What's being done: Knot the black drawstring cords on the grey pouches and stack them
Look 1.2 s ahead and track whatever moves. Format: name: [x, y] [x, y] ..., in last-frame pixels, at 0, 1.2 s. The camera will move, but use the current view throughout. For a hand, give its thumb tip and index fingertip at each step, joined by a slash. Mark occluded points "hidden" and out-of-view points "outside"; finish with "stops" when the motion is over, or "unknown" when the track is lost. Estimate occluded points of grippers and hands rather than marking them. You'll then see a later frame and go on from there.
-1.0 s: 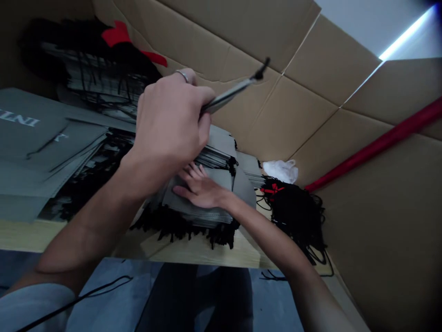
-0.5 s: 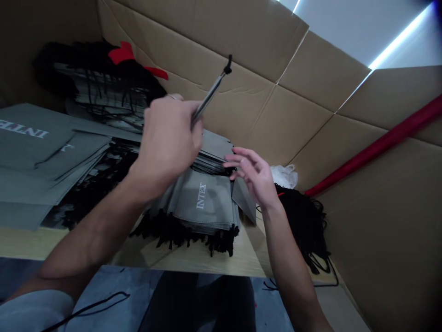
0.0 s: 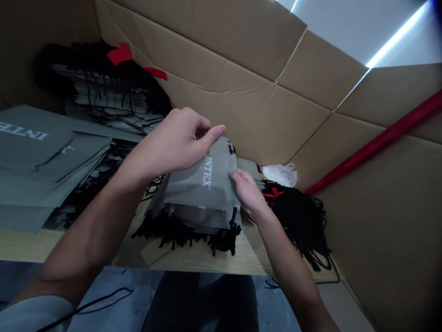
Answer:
grey INTEX drawstring pouch: [202, 180] [195, 201]
left hand: [225, 133]/[208, 154] [228, 192]/[232, 180]
right hand: [226, 166]/[221, 170] [256, 185]/[254, 181]

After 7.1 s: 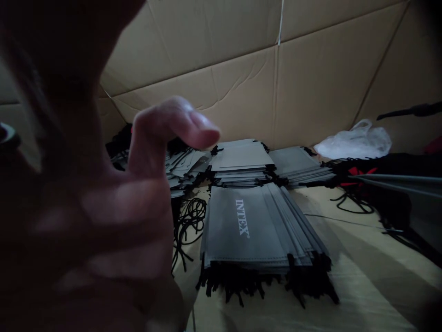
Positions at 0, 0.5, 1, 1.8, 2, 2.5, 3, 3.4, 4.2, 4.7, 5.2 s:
grey INTEX drawstring pouch: hidden hidden hidden [351, 227] [348, 224] [363, 264] [318, 253] hidden hidden hidden hidden

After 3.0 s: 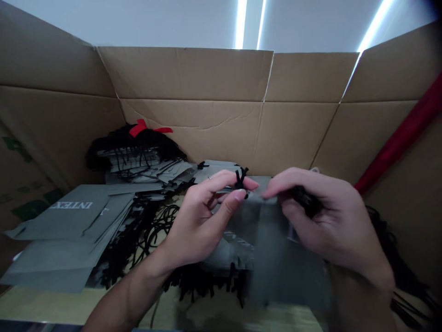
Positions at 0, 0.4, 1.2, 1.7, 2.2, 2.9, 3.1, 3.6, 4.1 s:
grey INTEX drawstring pouch: [231, 238] [242, 239] [241, 247] [243, 267] [243, 245] [241, 257] [242, 257] [247, 269] [247, 253]
grey INTEX drawstring pouch: [287, 258] [284, 262] [331, 293] [308, 296] [301, 280] [304, 292] [303, 288] [317, 299] [296, 291]
left hand: [249, 189]/[257, 191] [260, 204]/[244, 190] [235, 183]/[227, 172] [261, 218]/[257, 204] [248, 212]/[264, 211] [249, 226]/[254, 221] [249, 226]/[256, 226] [251, 229]/[253, 229] [247, 227]/[262, 216]
right hand: [278, 202]/[267, 202] [257, 196]/[255, 195] [264, 229]/[270, 228] [265, 208]/[265, 206] [269, 210]/[269, 211] [268, 218]/[266, 218] [267, 217]/[262, 219] [264, 226]/[262, 223] [263, 215]/[265, 211]

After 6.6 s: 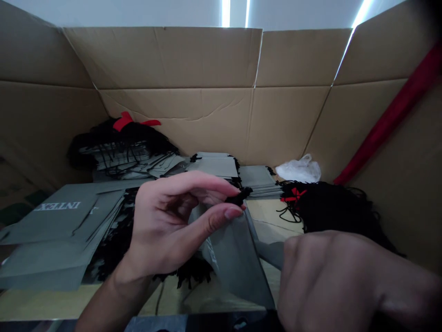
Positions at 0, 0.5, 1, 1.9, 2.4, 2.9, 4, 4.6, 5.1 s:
grey INTEX drawstring pouch: [233, 258] [233, 257] [231, 258] [219, 274] [209, 277] [177, 299] [217, 273] [224, 241] [227, 238]
grey INTEX drawstring pouch: hidden hidden [301, 268] [300, 280] [287, 285] [301, 269] [284, 278] [280, 277] [279, 277]
left hand: [241, 212]/[238, 195] [243, 208]/[237, 192] [252, 223]/[242, 197] [232, 212]/[231, 203] [249, 224]/[241, 242] [231, 226]/[213, 242] [234, 212]/[231, 230] [235, 201]/[243, 206] [229, 203]/[244, 199]

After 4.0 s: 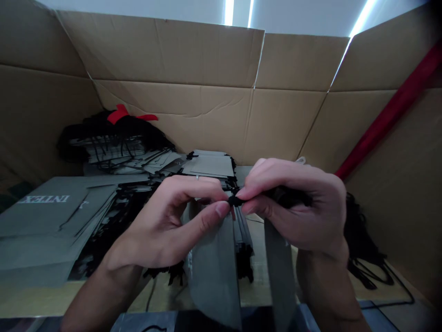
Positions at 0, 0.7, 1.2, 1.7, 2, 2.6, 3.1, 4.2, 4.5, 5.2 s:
grey INTEX drawstring pouch: [214, 267] [221, 237] [225, 235] [225, 247] [223, 247] [231, 268] [232, 260] [202, 288] [202, 287] [211, 285]
grey INTEX drawstring pouch: [280, 272] [275, 272] [273, 272] [276, 275] [277, 274] [288, 282] [304, 287] [292, 282] stops
left hand: [232, 209]/[229, 226] [234, 199]/[241, 204] [227, 201]/[242, 197] [221, 223]/[251, 214] [230, 208]/[229, 208] [231, 209]/[230, 207] [238, 211]/[238, 220] [240, 232]/[221, 254] [251, 233]/[226, 250] [253, 227]/[230, 246]
right hand: [230, 217]/[236, 204] [240, 194]/[241, 192] [245, 196]/[247, 195] [245, 202]/[246, 202] [248, 205]/[246, 207] [243, 205]/[249, 204] [237, 223]/[233, 192] [225, 257]/[232, 223] [226, 252]/[238, 227] [223, 260]/[236, 225]

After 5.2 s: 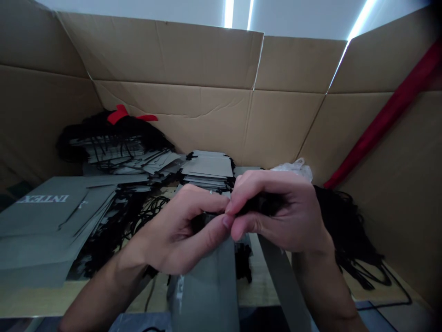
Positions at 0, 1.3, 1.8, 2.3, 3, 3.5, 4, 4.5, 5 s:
grey INTEX drawstring pouch: [206, 284] [191, 283] [189, 283] [198, 278] [193, 291] [201, 289] [186, 301] [191, 289] [191, 291]
grey INTEX drawstring pouch: [282, 281] [285, 263] [286, 263] [302, 263] [291, 273] [289, 270] [271, 282] [274, 264] [274, 265]
left hand: [249, 227]/[227, 246] [229, 215]/[215, 236] unknown
right hand: [219, 259]/[232, 225] [229, 199]/[242, 199] [231, 199]/[242, 200] [231, 214]/[232, 189] [234, 230]/[234, 220] [228, 247]/[223, 221] [255, 220]/[233, 218] [236, 220]/[234, 182] [235, 230]/[243, 206]

